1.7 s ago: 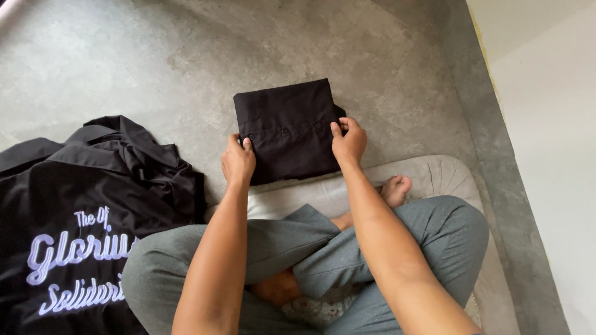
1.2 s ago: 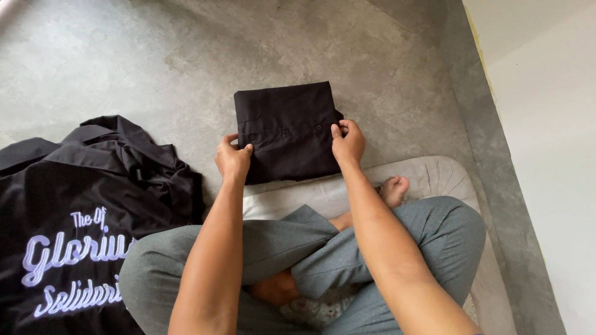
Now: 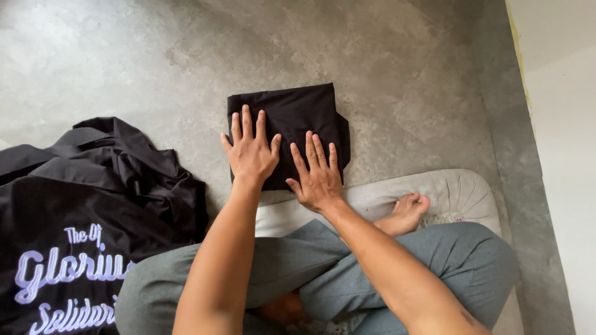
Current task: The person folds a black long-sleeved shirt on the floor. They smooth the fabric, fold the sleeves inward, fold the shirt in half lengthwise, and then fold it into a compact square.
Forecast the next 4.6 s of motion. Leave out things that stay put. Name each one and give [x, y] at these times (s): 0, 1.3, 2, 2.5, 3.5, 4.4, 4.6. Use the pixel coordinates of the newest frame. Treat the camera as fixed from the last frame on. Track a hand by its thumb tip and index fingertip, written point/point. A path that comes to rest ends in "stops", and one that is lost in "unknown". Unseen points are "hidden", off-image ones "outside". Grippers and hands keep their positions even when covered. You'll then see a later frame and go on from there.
folded black collared shirt: [287, 136] [287, 136] [287, 136] [287, 136] [282, 139] [312, 145] [307, 148]
left hand: [279, 136]/[262, 113] [359, 114]/[335, 91] [295, 213]/[288, 177] [310, 217]/[289, 173] [282, 189]/[291, 163] [285, 158]/[285, 155] [276, 158]/[280, 155]
right hand: [285, 178]/[290, 144] [293, 185]/[296, 156] [342, 162]/[340, 156] [328, 181]/[353, 171] [314, 179]/[329, 169] [351, 158]/[352, 148] [359, 157]/[357, 147]

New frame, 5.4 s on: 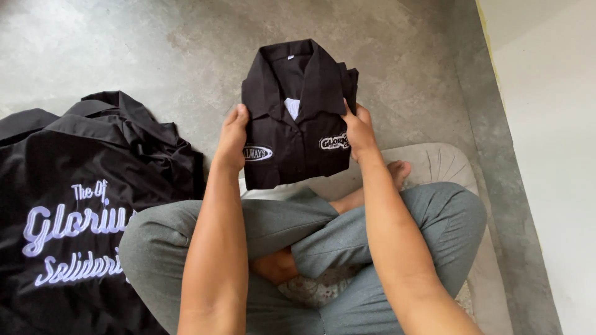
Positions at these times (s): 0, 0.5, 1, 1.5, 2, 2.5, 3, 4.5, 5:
left hand: [245, 99]/[249, 101] [255, 117]/[245, 116] [257, 95]/[254, 97] [258, 90]/[258, 92] [257, 84]/[255, 90] [256, 87]/[256, 86] [257, 84]/[255, 79] [258, 111]/[255, 115] [253, 114]/[247, 113]
right hand: [338, 91]/[329, 105] [336, 107]/[343, 102] [334, 98]/[338, 100] [343, 101]/[341, 103] [349, 93]/[346, 99] [345, 85]/[346, 85] [347, 87]/[349, 84] [344, 114]/[349, 111] [335, 106]/[343, 104]

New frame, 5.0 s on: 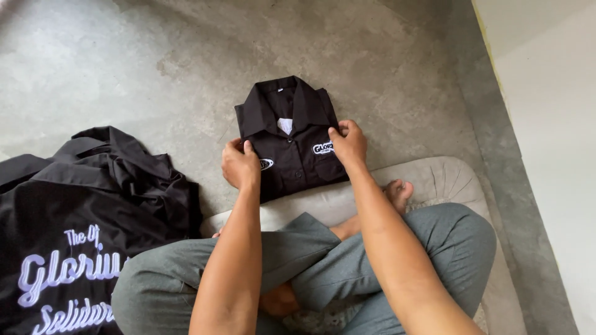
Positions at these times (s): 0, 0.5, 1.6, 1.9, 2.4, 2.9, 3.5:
left hand: [246, 144]/[240, 144] [250, 143]/[234, 139] [291, 133]/[260, 110] [286, 129]/[255, 108] [255, 146]/[232, 137] [248, 149]/[247, 151] [254, 148]/[255, 145]
right hand: [331, 130]/[339, 126] [335, 135]/[349, 124] [309, 128]/[323, 102] [308, 119]/[320, 98] [339, 127]/[347, 119] [333, 135]/[337, 141] [330, 133]/[333, 128]

